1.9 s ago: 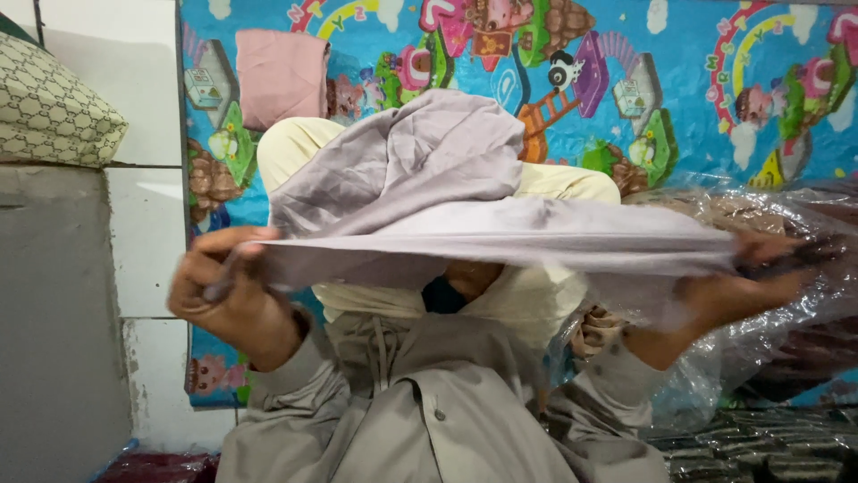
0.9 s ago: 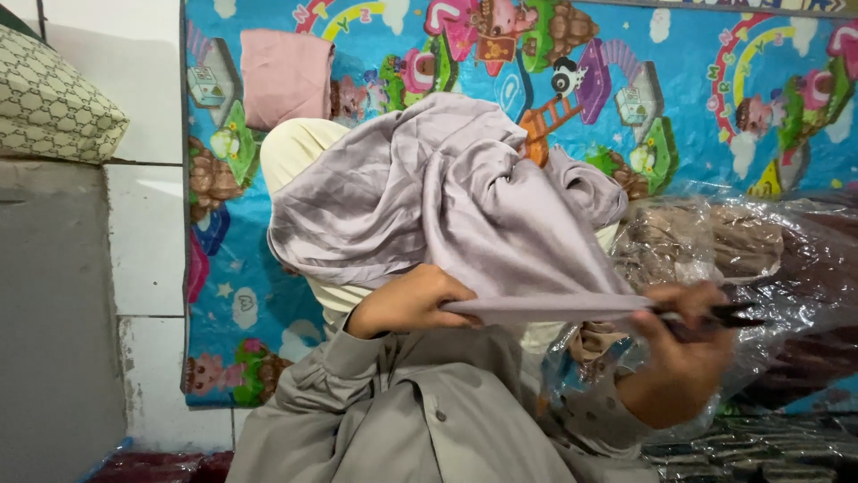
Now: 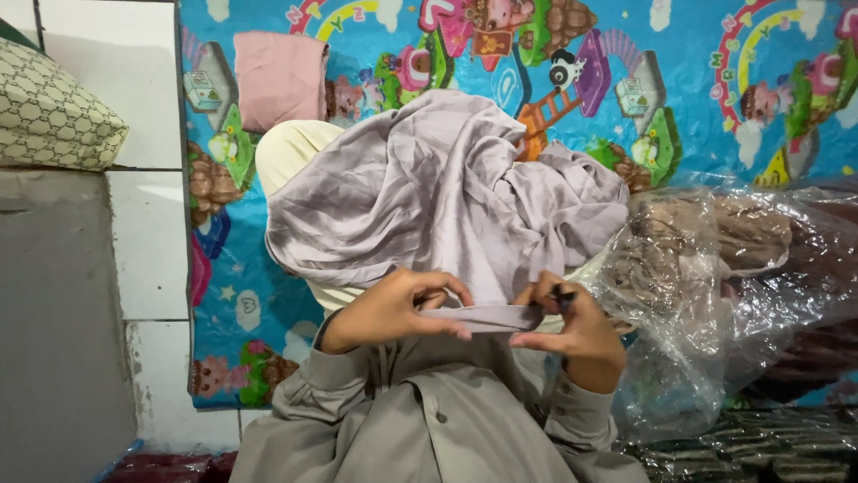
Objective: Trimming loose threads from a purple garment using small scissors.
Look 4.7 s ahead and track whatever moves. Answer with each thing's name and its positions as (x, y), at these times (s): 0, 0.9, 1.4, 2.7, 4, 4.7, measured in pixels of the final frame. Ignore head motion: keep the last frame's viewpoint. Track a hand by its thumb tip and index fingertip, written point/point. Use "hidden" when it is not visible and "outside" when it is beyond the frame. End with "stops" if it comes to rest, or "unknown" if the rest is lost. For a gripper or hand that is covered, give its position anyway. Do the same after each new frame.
small black scissors: (563, 299) (630, 340) (546, 327) (545, 317) (532, 315) (537, 311)
left hand: (459, 335)/(466, 307) (493, 340)/(448, 321) (488, 333)/(448, 317) (492, 322)/(437, 322) (481, 315)/(432, 321) (474, 324)/(490, 288)
right hand: (514, 343)/(555, 319) (569, 327)/(605, 345) (532, 334)/(538, 303) (532, 315)/(533, 302) (525, 307)/(528, 302) (526, 312)/(533, 291)

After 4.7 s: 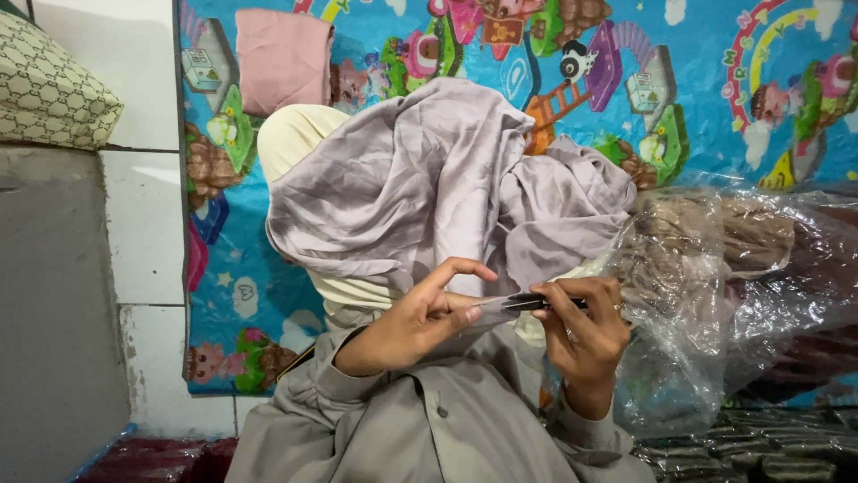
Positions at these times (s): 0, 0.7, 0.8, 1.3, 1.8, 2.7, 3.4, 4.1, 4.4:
small black scissors: (539, 303) (532, 305) (533, 305) (530, 304) (527, 303) (557, 297) (578, 319) (572, 317) (557, 305)
left hand: (476, 315)/(492, 279) (470, 327)/(492, 288) (469, 327)/(494, 289) (472, 323)/(496, 288) (463, 321)/(491, 288) (444, 309)/(473, 279) (485, 346)/(492, 309) (487, 310)/(432, 297) (494, 308)/(439, 298)
right hand: (528, 304)/(536, 283) (523, 308)/(525, 289) (525, 306)/(525, 289) (524, 308)/(523, 288) (518, 301)/(518, 287) (523, 323)/(551, 311) (528, 320)/(555, 320) (539, 318)/(547, 297) (537, 321)/(548, 281)

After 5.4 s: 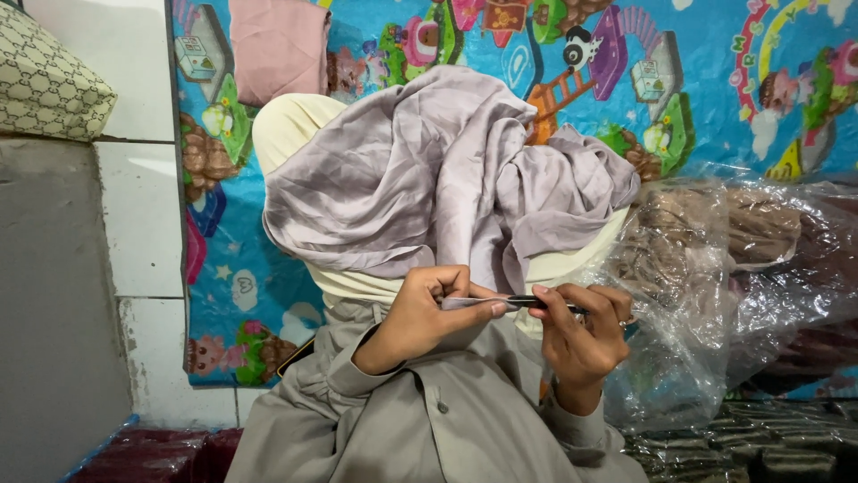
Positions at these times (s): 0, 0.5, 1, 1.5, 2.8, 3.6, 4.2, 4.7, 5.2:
small black scissors: (539, 302) (537, 299) (537, 299) (534, 297) (546, 302) (560, 316) (554, 299) (540, 304) (541, 303)
left hand: (498, 310)/(443, 316) (499, 307)/(445, 311) (494, 310)/(446, 307) (493, 307)/(445, 307) (482, 302)/(428, 311) (492, 307)/(444, 315) (488, 306)/(423, 307) (489, 303)/(419, 301) (479, 298)/(425, 298)
right hand: (526, 298)/(535, 285) (529, 296)/(537, 282) (528, 297)/(537, 284) (522, 295)/(532, 282) (526, 311)/(538, 284) (503, 286)/(501, 292) (551, 305)/(549, 276) (528, 311)/(538, 287) (537, 307)/(543, 285)

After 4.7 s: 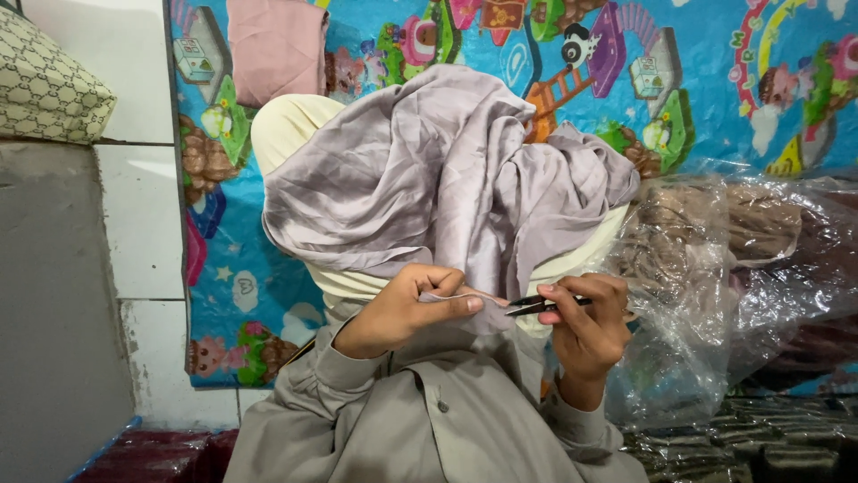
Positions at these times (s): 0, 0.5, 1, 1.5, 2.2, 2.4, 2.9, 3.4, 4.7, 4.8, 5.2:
small black scissors: (539, 303) (540, 302) (538, 299) (538, 300) (533, 295) (541, 295) (532, 292) (526, 289) stops
right hand: (527, 310)/(537, 286) (536, 306)/(542, 284) (534, 300)/(536, 284) (533, 303)/(539, 285) (525, 296)/(530, 283) (536, 296)/(544, 279) (526, 290)/(528, 276) (519, 290)/(526, 274) (514, 282)/(515, 268) stops

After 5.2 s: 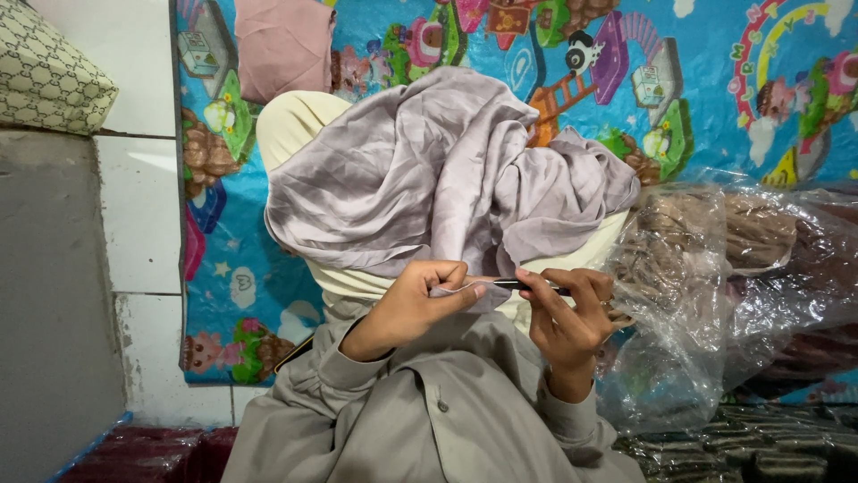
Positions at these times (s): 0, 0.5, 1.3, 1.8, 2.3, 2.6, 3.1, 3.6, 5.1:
small black scissors: (528, 284) (546, 265) (530, 279) (559, 272) (573, 280) (609, 298) (594, 301) (600, 294) (539, 305)
left hand: (483, 290)/(433, 300) (487, 288)/(427, 298) (479, 281)/(418, 297) (480, 279)/(415, 293) (457, 284)/(406, 299) (454, 290)/(401, 305) (491, 340)/(500, 335) (482, 349)/(482, 343) (479, 307)/(474, 305)
right hand: (520, 281)/(517, 270) (533, 278)/(529, 267) (521, 287)/(519, 249) (561, 286)/(542, 258) (527, 307)/(561, 300) (557, 313)/(593, 318) (546, 328)/(584, 320) (552, 321)/(588, 312) (531, 306)/(536, 288)

